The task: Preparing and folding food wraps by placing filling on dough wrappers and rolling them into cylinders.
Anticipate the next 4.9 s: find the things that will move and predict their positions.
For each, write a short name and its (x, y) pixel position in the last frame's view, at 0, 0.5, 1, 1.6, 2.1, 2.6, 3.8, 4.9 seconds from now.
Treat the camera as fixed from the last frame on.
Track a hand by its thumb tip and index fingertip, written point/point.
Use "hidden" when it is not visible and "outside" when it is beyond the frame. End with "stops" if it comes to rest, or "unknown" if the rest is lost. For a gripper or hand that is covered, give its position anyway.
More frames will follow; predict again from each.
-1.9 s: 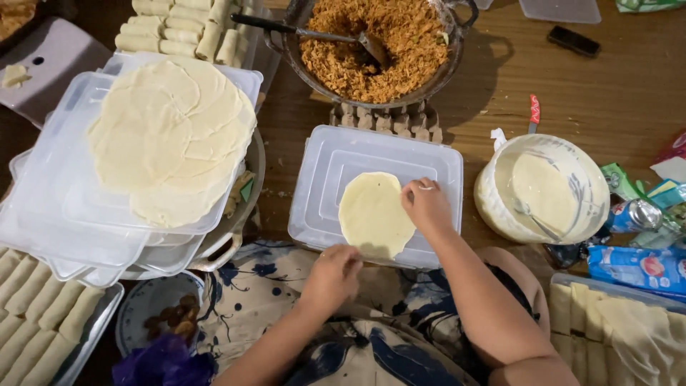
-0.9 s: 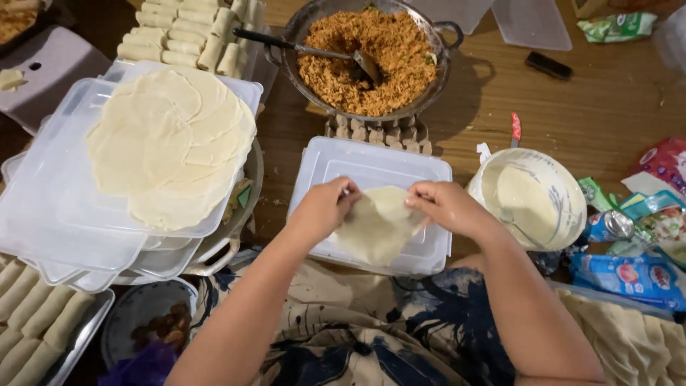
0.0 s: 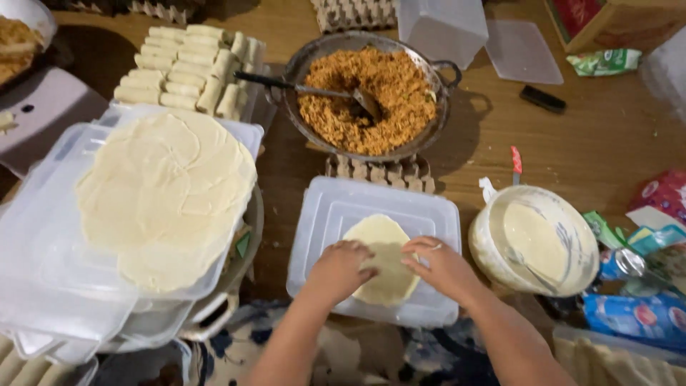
portion of orange shredded filling: hidden hidden (339, 115) (372, 165) (378, 263) stops
left hand: (373, 270)/(371, 258) (336, 209)/(339, 196) (328, 203)/(332, 194) (334, 212)/(334, 204) (358, 265)/(363, 258) (352, 273)/(351, 251) (355, 269)/(354, 262) (357, 271)/(358, 250)
right hand: (405, 261)/(402, 253) (332, 120)/(333, 116) (324, 115)/(328, 111) (367, 160)/(369, 155) (376, 268)/(375, 252) (384, 255)/(378, 248) (388, 180)/(390, 169) (378, 272)/(378, 249)

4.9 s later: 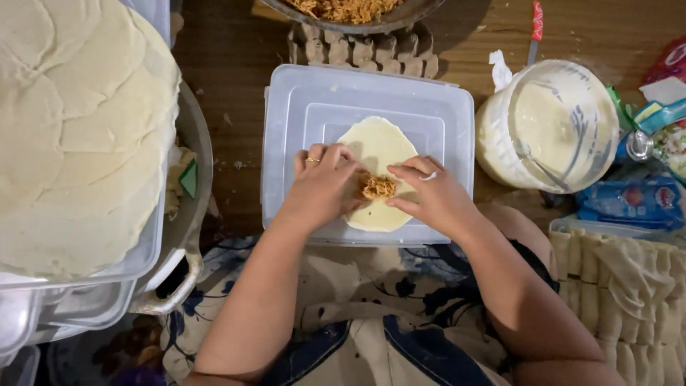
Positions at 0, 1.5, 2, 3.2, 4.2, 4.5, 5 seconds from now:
metal spoon: (542, 168) (542, 168) (562, 140) (537, 148) (550, 146) (549, 155) (546, 172)
left hand: (359, 204)/(359, 176) (374, 193)/(380, 190) (346, 160)/(364, 155) (341, 169)/(353, 163) (355, 235)/(350, 228) (358, 225)/(355, 224) (352, 185)/(347, 181)
right hand: (389, 203)/(386, 174) (499, 145)/(492, 139) (579, 157)/(570, 161) (553, 159)/(547, 154) (567, 164)/(563, 162) (538, 180)/(536, 178) (396, 195)/(391, 184)

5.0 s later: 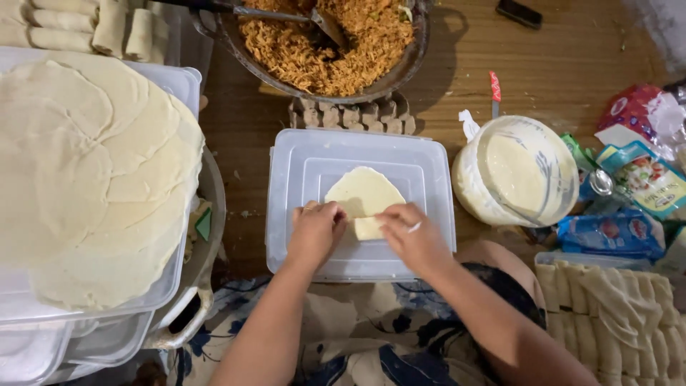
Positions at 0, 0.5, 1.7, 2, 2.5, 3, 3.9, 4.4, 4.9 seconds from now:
round dough wrapper: (364, 206) (363, 207) (368, 206) (367, 205) (367, 204) (369, 204) (369, 194) (373, 187) (375, 177)
left hand: (346, 222)/(342, 220) (338, 236)/(336, 228) (359, 230)/(350, 213) (364, 252)/(365, 221) (377, 251)/(376, 218) (369, 249)/(371, 217) (358, 210)/(357, 198) (365, 202)/(365, 182) (363, 175)/(361, 166)
right hand: (384, 229)/(379, 219) (362, 243)/(360, 225) (389, 233)/(386, 232) (388, 236)/(381, 228) (391, 205)/(395, 202) (387, 215)/(389, 208) (386, 208)/(384, 199) (385, 201)/(382, 184) (396, 178)/(390, 168)

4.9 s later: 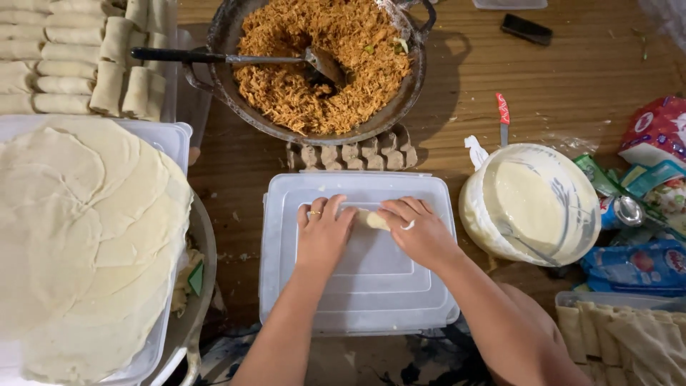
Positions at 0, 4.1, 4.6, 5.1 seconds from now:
right hand: (388, 225)/(381, 216) (471, 267)/(473, 253) (382, 345)/(367, 324) outside

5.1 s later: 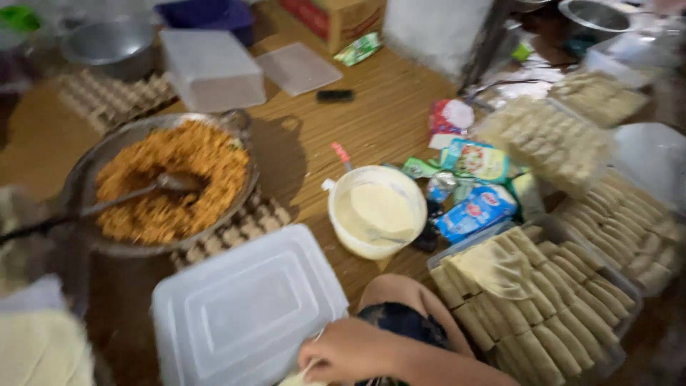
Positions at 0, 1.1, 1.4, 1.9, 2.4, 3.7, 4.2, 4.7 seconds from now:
round dough wrapper: (300, 379) (256, 323) (254, 323) (259, 319) (268, 349) (256, 336) (229, 323) (229, 323)
left hand: (280, 371)/(280, 375) (272, 377)/(266, 384) (208, 359)/(212, 352) (229, 365)/(225, 365) (236, 346)/(236, 344) (259, 354)/(250, 338) (174, 319)/(169, 305) (200, 308)/(197, 303)
right hand: (306, 374)/(304, 371) (295, 340)/(300, 333) (271, 366)/(277, 358) (256, 374)/(260, 370) (277, 344)/(277, 339) (287, 347)/(291, 340) (151, 241)/(154, 233) (141, 244)/(145, 251)

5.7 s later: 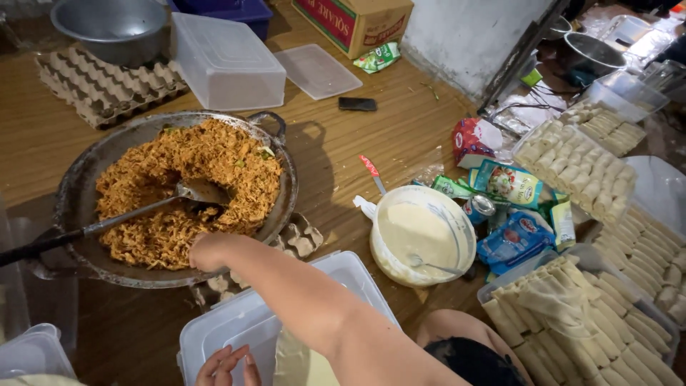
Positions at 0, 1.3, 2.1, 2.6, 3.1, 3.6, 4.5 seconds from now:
portion of orange shredded filling: hidden (209, 238) outside (321, 384) outside outside (324, 368)
left hand: (247, 354)/(242, 351) (226, 373)/(230, 361) (266, 369)/(261, 359) outside/(305, 377) outside/(284, 377) outside/(291, 371) outside/(307, 362)
right hand: (212, 258)/(195, 268) (199, 246)/(197, 239) outside (332, 379)/(320, 363) (239, 241)/(233, 235) outside/(318, 380) (339, 385)/(330, 370)

